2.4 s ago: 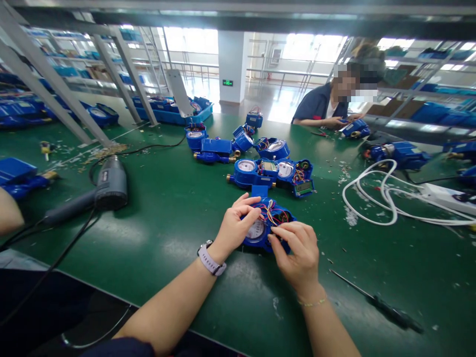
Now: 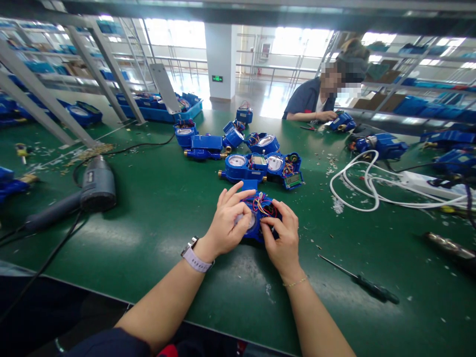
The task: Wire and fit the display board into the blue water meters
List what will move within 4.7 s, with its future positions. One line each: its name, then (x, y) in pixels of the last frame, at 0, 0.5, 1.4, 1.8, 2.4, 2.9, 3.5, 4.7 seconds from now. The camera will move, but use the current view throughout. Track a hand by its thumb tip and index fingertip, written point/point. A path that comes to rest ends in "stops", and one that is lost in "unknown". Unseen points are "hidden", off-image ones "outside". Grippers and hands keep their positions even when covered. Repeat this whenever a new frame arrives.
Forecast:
left hand: (247, 214)/(250, 223) (263, 229)/(253, 230) (257, 223)/(255, 221) (259, 221)/(258, 224) (254, 219)/(256, 222) (258, 220)/(258, 223) (254, 214)/(252, 217) (259, 222)/(257, 224)
right hand: (265, 222)/(261, 223) (272, 221)/(268, 220) (275, 223)/(274, 220) (269, 225)/(265, 222) (273, 223)/(272, 220) (272, 223)/(270, 220) (270, 222)/(268, 226) (265, 223)/(261, 226)

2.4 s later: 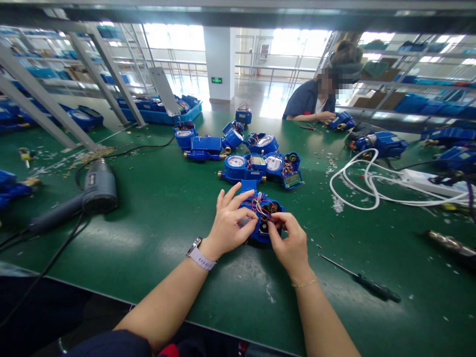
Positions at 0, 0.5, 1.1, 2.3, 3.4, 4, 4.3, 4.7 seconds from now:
left hand: (253, 218)/(256, 222) (257, 220)/(258, 223) (253, 214)/(252, 217) (258, 222)/(256, 224) (258, 220)/(256, 224) (252, 213)/(253, 214) (252, 213)/(251, 213) (254, 215)/(256, 217)
right hand: (272, 222)/(271, 219) (271, 223)/(270, 220) (270, 222)/(267, 226) (264, 223)/(260, 225) (258, 226)/(256, 225) (260, 227)/(257, 222) (259, 229)/(255, 213) (260, 229)/(256, 213)

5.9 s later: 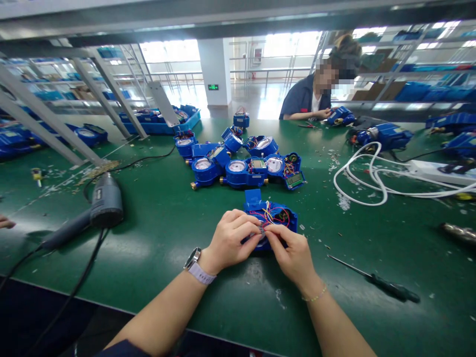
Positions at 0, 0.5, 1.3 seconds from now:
right hand: (268, 232)/(262, 234) (268, 228)/(265, 235) (320, 227)/(315, 220)

